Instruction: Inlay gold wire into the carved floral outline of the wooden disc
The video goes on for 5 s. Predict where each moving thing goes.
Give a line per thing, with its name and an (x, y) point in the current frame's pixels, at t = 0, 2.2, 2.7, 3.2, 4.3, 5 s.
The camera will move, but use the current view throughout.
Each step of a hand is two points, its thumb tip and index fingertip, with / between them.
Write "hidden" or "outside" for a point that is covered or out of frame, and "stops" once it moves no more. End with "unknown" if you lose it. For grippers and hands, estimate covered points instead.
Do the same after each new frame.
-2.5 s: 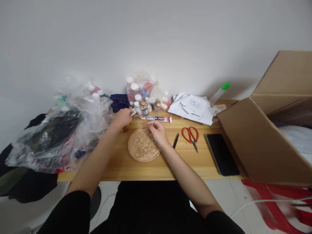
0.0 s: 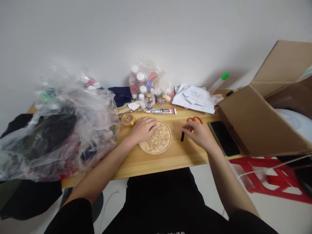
thin piece of gold wire: hidden (172, 131) (172, 131) (172, 131) (165, 117) (166, 119)
left hand: (157, 126)/(159, 123) (155, 125)/(158, 122) (152, 124)/(158, 119) (153, 122)/(156, 123) (157, 120)/(160, 120) (163, 120)/(166, 119)

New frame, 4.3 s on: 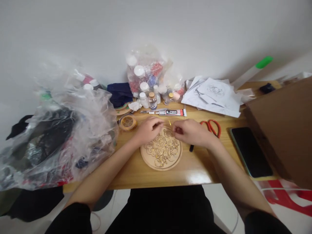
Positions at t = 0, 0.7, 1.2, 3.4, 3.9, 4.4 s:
left hand: (161, 125)/(165, 124) (168, 125)/(171, 124) (168, 124)/(169, 124) stops

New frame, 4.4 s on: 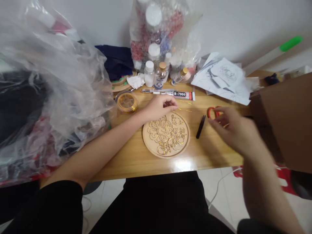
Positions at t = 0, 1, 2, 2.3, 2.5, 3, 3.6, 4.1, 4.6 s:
round wooden disc with floral pattern: (166, 133) (166, 133) (166, 133) (166, 133) (166, 133) (166, 133) (167, 131) (170, 121) (170, 120)
black tweezers: (200, 126) (201, 112) (209, 119) (186, 115) (186, 120) (198, 126) stops
left hand: (176, 108)/(177, 108) (176, 108)/(177, 108) (176, 108)/(176, 108) (175, 108)/(176, 108) (176, 107)/(176, 108) (188, 127)/(185, 128) (166, 154)/(160, 125) (169, 143)/(163, 113) (172, 144)/(165, 113)
right hand: (204, 122)/(207, 115) (195, 116)/(197, 105) (199, 107)/(195, 117) (181, 110)/(179, 110) (184, 117)/(181, 116) (197, 121)/(192, 122) (197, 125)/(192, 120) (196, 126)/(191, 122) (196, 129)/(188, 124)

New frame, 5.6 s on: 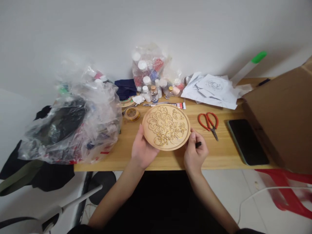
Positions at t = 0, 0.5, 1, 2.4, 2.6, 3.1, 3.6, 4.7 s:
round wooden disc with floral pattern: (166, 127) (165, 127) (178, 137) (194, 154) (195, 153) (197, 153) (200, 155) (195, 153)
black tweezers: (197, 144) (206, 143) (202, 130) (234, 137) (236, 137) (238, 138) (240, 140) (229, 136)
right hand: (193, 134)/(189, 130) (202, 131)/(196, 131) (198, 120)/(195, 127) (224, 126)/(221, 132) (227, 126)/(222, 133) (230, 128)/(224, 133) (231, 129)/(225, 133) (219, 126)/(216, 132)

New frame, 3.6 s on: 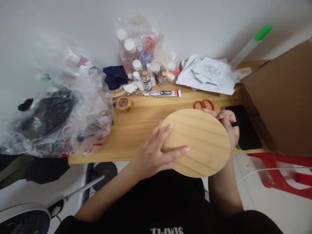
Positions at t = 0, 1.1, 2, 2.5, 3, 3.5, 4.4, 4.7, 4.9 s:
round wooden disc with floral pattern: (195, 142) (189, 141) (179, 133) (178, 131) (171, 129) (171, 131) (172, 134) stops
black tweezers: (234, 124) (223, 122) (212, 123) (217, 128) (206, 130) (174, 138) (183, 143) (211, 132) (217, 133)
left hand: (174, 161)/(187, 149) (183, 175)/(162, 117) (176, 165)/(160, 110) (169, 153)/(155, 119) (160, 133)/(154, 115) (159, 136)/(155, 117) stops
right hand: (225, 114)/(219, 118) (214, 112)/(210, 118) (207, 112)/(205, 117) (214, 117)/(209, 121) (204, 121)/(198, 123) (173, 128)/(168, 130) (181, 131)/(176, 132) (210, 122)/(204, 123) (218, 119)/(212, 123)

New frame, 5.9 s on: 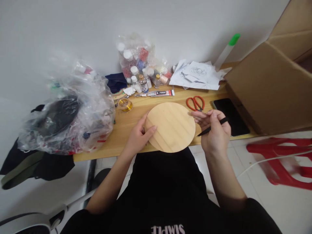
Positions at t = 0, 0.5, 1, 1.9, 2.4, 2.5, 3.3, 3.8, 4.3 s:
round wooden disc with floral pattern: (170, 127) (162, 106) (163, 119) (161, 119) stops
black tweezers: (213, 126) (193, 107) (188, 115) (188, 109) (172, 95) (173, 95) (176, 97) (175, 99) (173, 99)
left hand: (156, 127)/(150, 112) (153, 121)/(151, 94) (152, 137)/(168, 133) (144, 128)/(146, 113) (160, 98)/(159, 103) (160, 98)/(158, 103) (165, 106)/(162, 109) (177, 147)/(179, 144) (176, 140)/(178, 139)
right hand: (214, 110)/(209, 116) (192, 92)/(191, 98) (186, 102)/(187, 107) (175, 103)/(178, 108) (161, 98)/(164, 103) (162, 97)/(165, 102) (168, 102)/(170, 103) (169, 103)/(171, 104) (166, 105)/(168, 105)

